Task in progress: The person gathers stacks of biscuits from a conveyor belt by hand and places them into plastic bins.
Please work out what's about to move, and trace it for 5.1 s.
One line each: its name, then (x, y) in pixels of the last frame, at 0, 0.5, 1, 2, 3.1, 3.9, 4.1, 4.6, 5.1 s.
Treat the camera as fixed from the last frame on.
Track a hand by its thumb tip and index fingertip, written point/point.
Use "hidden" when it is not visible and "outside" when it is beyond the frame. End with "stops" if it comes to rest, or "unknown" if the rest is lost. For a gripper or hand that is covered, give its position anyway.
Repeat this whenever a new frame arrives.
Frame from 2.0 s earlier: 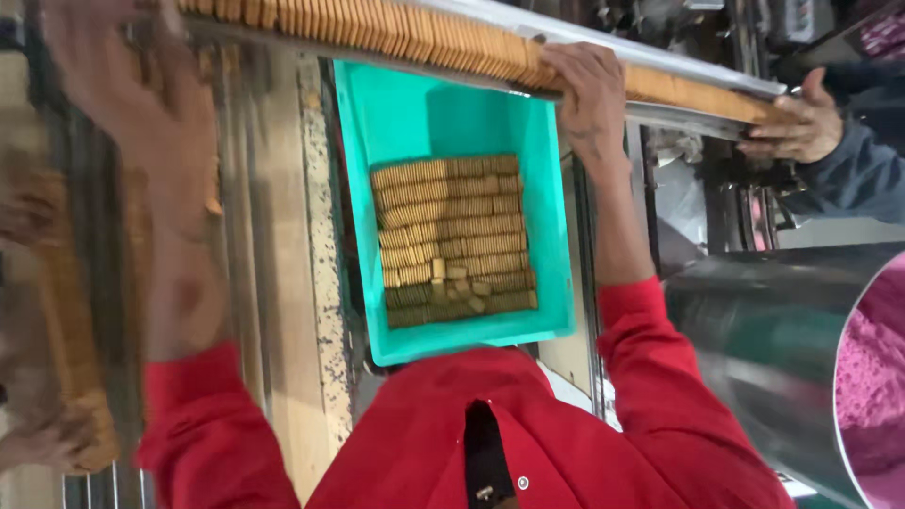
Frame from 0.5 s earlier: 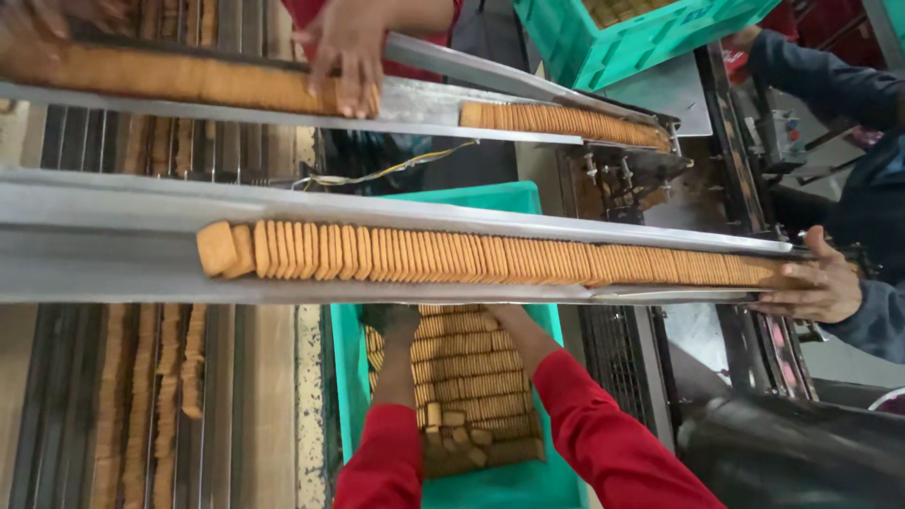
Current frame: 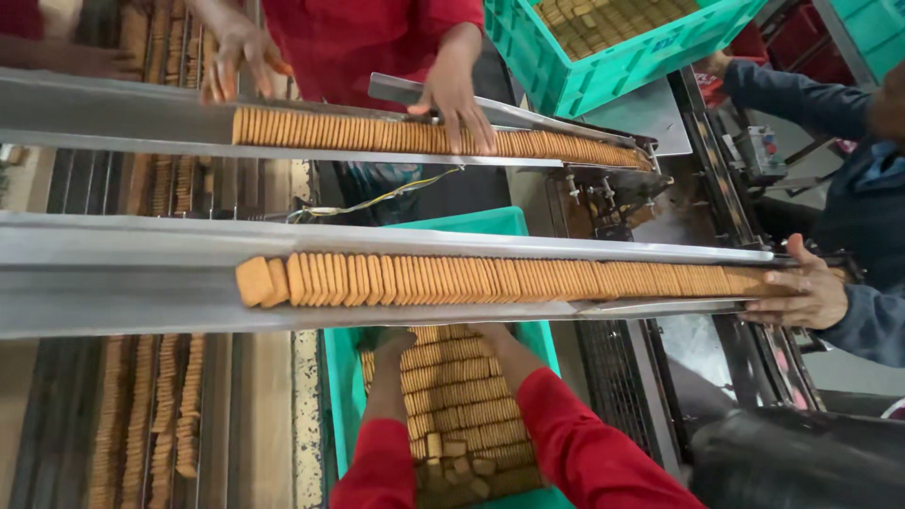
stack of biscuits: (438, 334) (437, 334) hidden hidden (342, 303) (370, 306) (378, 313) (447, 303) (455, 298)
left hand: (417, 334)/(408, 313) (412, 322)/(405, 310) (400, 323)/(386, 311) (403, 322)/(390, 312) (93, 299)/(63, 261) (267, 325)/(211, 265) (273, 328)/(217, 266) (319, 353)/(274, 281) (341, 352)/(296, 283)
right hand: (464, 311)/(462, 300) (459, 311)/(458, 299) (467, 305)/(466, 292) (487, 295)/(490, 279) (524, 296)/(515, 282) (412, 261)/(410, 244) (401, 294)/(404, 287) (589, 295)/(593, 245) (610, 287)/(602, 251)

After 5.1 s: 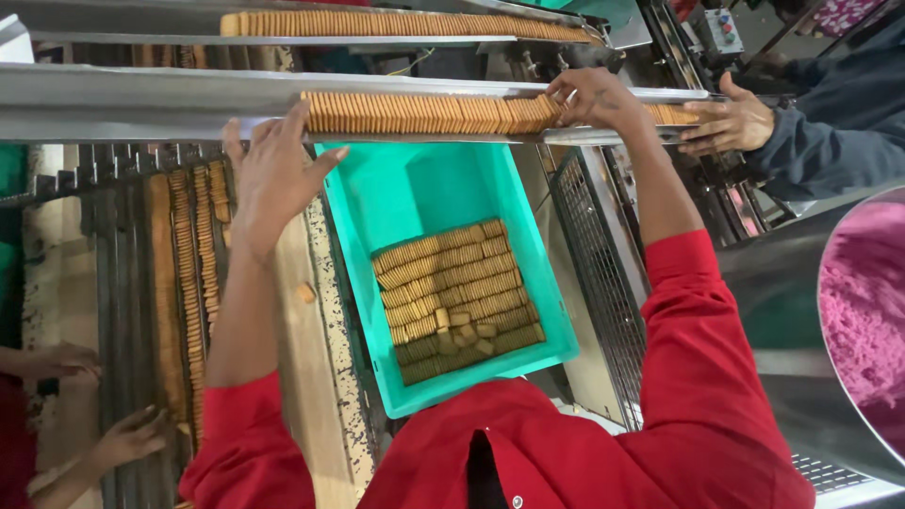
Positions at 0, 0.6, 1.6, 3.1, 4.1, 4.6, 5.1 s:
short stack of biscuits: hidden hidden outside outside (222, 491) outside (278, 334)
left hand: (343, 155)/(301, 102) (366, 157)/(323, 105) outside outside outside outside (270, 355)/(262, 337)
right hand: (563, 122)/(553, 92) (569, 116)/(574, 95) (275, 418)/(267, 419) outside (218, 436)/(220, 423) outside (301, 343)/(291, 323)

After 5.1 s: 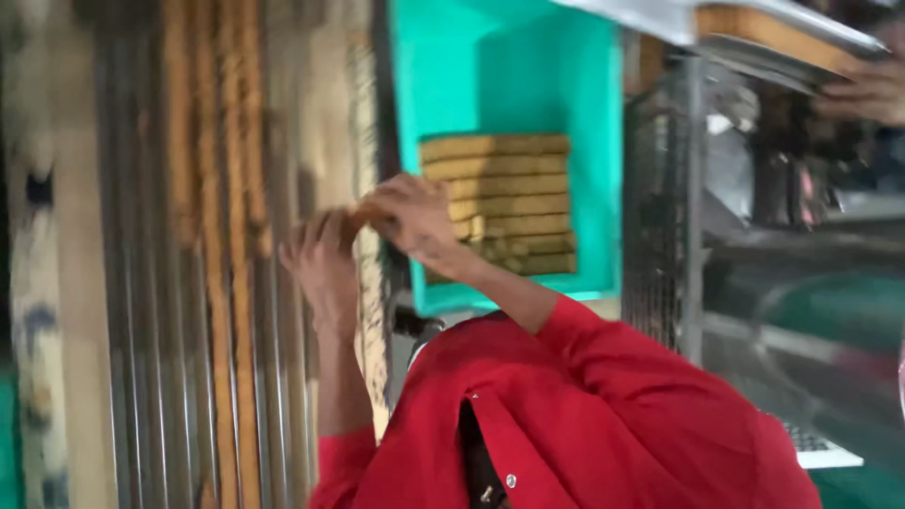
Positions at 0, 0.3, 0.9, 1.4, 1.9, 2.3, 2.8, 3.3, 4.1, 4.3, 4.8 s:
short stack of biscuits: (362, 215) outside outside outside stops
stack of biscuits: (495, 146) (495, 146) (495, 146) (495, 146) (492, 144) (498, 139) (497, 142) (493, 147) (500, 92) (525, 103) outside
left hand: (347, 235)/(342, 214) outside (690, 17)/outside (515, 119)/(517, 100) (475, 138)/(436, 136) (473, 125)/(441, 121) (466, 135)/(435, 130) (475, 137)/(456, 131) (485, 90)/(480, 70) (509, 101)/(511, 73) outside
right hand: (375, 229)/(369, 204) (622, 17)/outside (758, 16)/(775, 3) (684, 125)/(673, 112) (534, 111)/(535, 105) (534, 95)/(535, 84) (526, 97)/(527, 87) (517, 125)/(533, 120) (537, 106)/(545, 86) (572, 124)/(595, 96) outside

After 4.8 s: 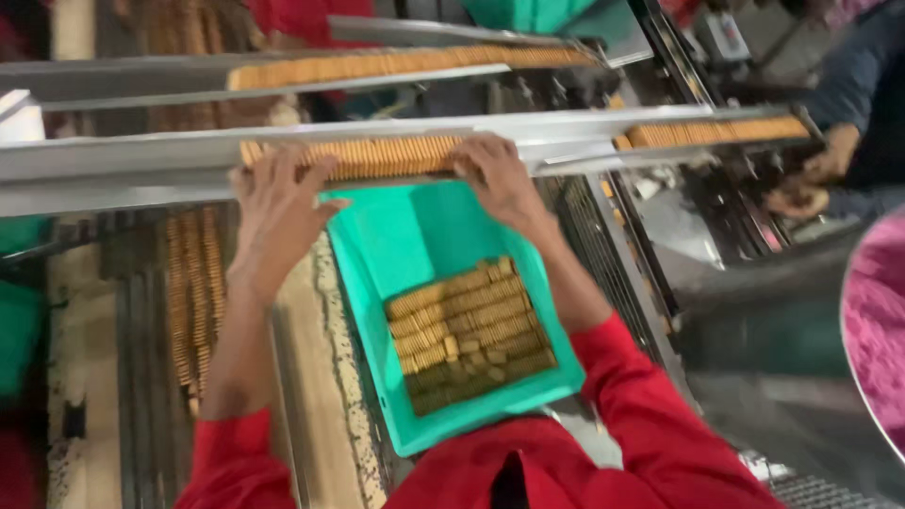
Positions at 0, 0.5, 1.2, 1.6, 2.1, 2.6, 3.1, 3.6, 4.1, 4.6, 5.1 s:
stack of biscuits: (371, 157) (539, 148) (589, 147) (609, 146) hidden hidden hidden hidden hidden hidden hidden
long stack of biscuits: hidden hidden hidden hidden (280, 485) (280, 485) (280, 485) (280, 485) (278, 494) (283, 506) outside
left hand: (344, 203)/(330, 157) (500, 174)/(494, 136) (558, 165)/(554, 132) (424, 267)/(426, 256) outside outside outside outside outside outside outside
right hand: (463, 165)/(459, 148) (647, 132)/(639, 116) (688, 127)/(695, 119) (716, 141)/(711, 124) (322, 368)/(315, 364) outside outside (274, 503)/outside (256, 434)/(215, 406) (258, 483)/(239, 473) (274, 499)/(259, 486)

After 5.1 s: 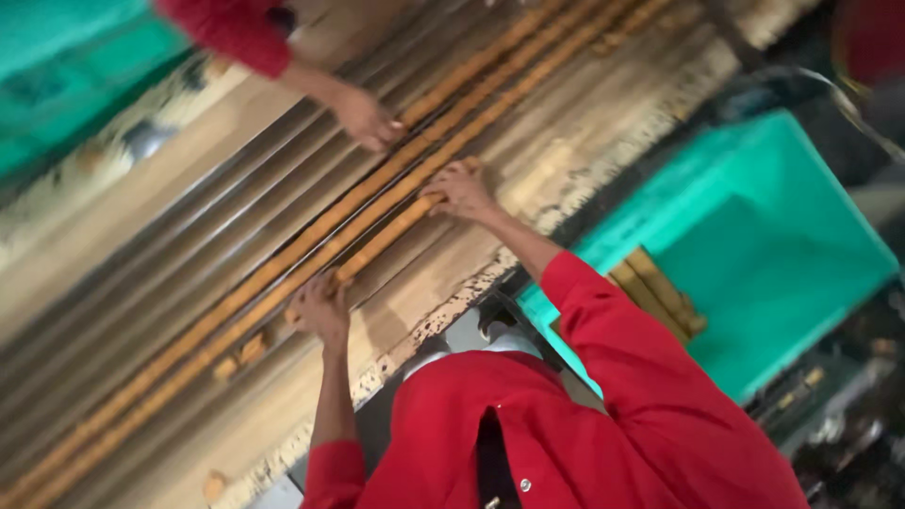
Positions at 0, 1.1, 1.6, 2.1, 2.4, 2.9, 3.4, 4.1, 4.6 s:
long stack of biscuits: (387, 235) (895, 229) (871, 356) (891, 386) (900, 410) hidden hidden hidden hidden
left hand: (350, 281)/(333, 268) outside outside outside (897, 347)/outside (517, 253)/(521, 241) (427, 250)/(426, 238) (648, 275)/(644, 235) (641, 255)/(626, 236)
right hand: (427, 217)/(423, 193) outside outside outside outside (673, 263)/(668, 259) (487, 240)/(476, 237) (674, 327)/(691, 310) (675, 333)/(678, 324)

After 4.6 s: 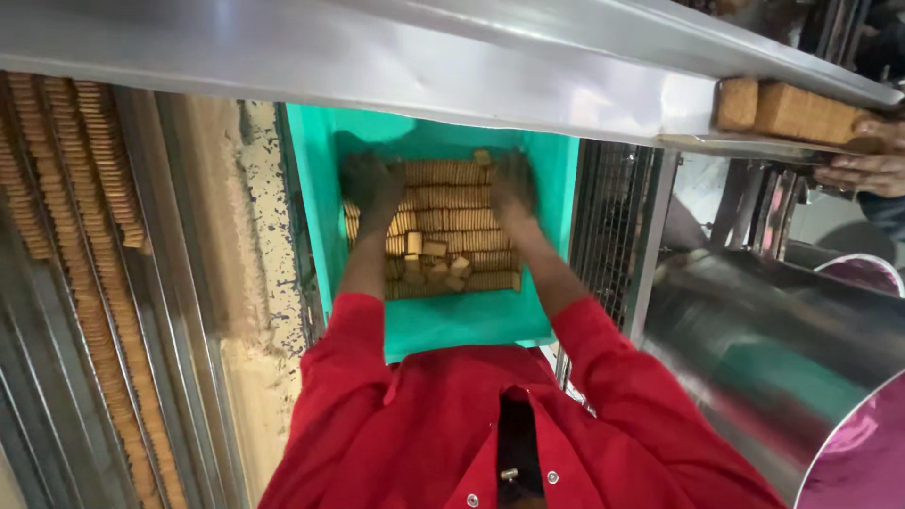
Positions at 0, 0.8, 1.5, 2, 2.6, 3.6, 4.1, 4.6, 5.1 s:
stack of biscuits: (441, 173) (432, 163) (436, 109) (678, 106) (765, 117) (774, 99) (854, 140) hidden hidden
long stack of biscuits: hidden hidden hidden hidden hidden hidden hidden (91, 374) (116, 302)
left hand: (397, 159)/(369, 155) (395, 163)/(387, 156) (342, 131)/(312, 91) (604, 204)/(647, 130) (728, 218)/(760, 161) (791, 160)/(807, 128) (351, 306)/(349, 289) (175, 440)/(175, 453) (171, 390)/(138, 409)
right hand: (497, 192)/(494, 179) (470, 172)/(469, 156) (558, 169)/(603, 151) (782, 97)/(805, 72) (815, 109)/(825, 111) (894, 129)/outside (633, 215)/(638, 204) (165, 381)/(147, 381) (39, 217)/(42, 173)

